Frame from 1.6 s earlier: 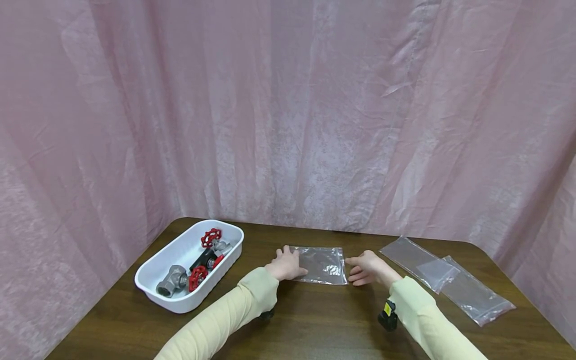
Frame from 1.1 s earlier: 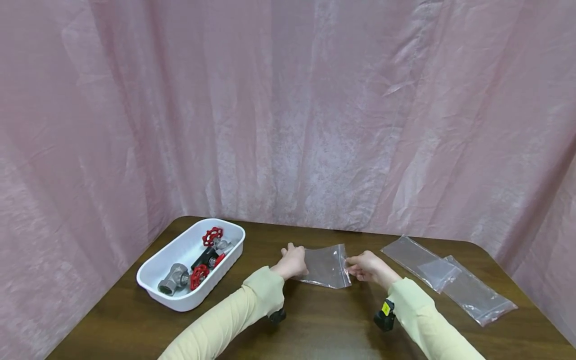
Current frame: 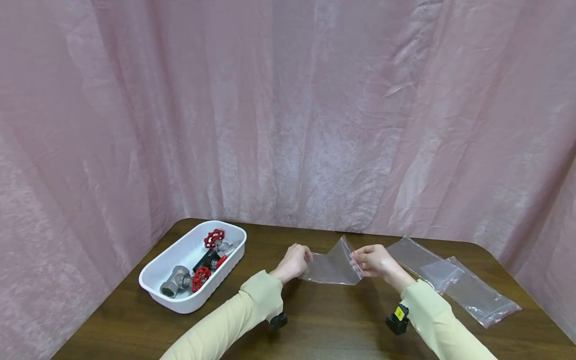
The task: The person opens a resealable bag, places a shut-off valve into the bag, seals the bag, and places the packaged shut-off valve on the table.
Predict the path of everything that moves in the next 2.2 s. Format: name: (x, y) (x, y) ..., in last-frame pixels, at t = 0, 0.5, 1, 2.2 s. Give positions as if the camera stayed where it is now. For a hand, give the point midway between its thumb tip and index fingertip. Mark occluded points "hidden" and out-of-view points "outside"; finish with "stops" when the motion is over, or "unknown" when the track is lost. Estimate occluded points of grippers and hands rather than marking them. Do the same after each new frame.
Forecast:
clear resealable plastic bag: (328, 267) (334, 261) (335, 255) (340, 256)
left hand: (304, 266) (318, 254) (332, 226) (333, 231)
right hand: (349, 256) (351, 243) (345, 233) (345, 235)

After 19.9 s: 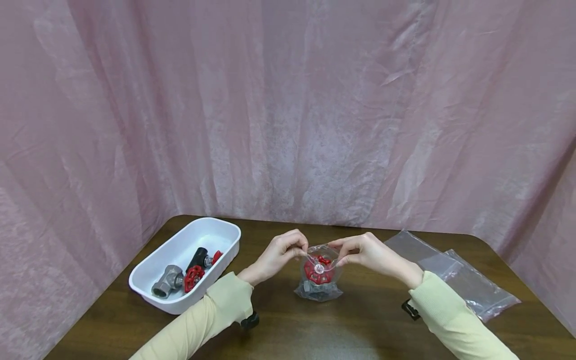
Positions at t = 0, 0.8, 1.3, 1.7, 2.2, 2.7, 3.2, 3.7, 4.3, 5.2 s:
left hand: (303, 252) (304, 244) (308, 241) stops
right hand: (336, 264) (339, 255) (341, 248) (340, 244) (340, 241) (343, 239) (344, 241) (331, 236) (315, 241) (314, 240)

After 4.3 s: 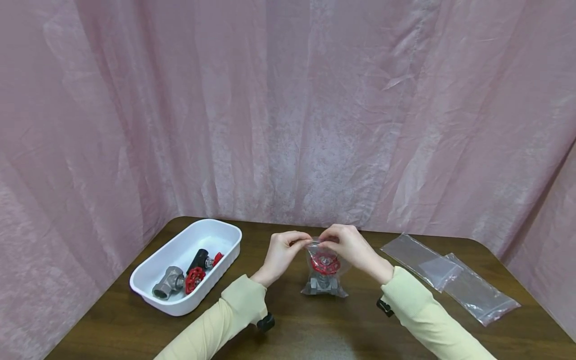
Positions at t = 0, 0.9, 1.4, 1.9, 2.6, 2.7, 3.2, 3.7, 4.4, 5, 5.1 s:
right hand: (316, 243) (316, 242) (316, 242) (316, 243) (324, 244) (324, 243) (323, 244) (323, 244) (330, 245) stops

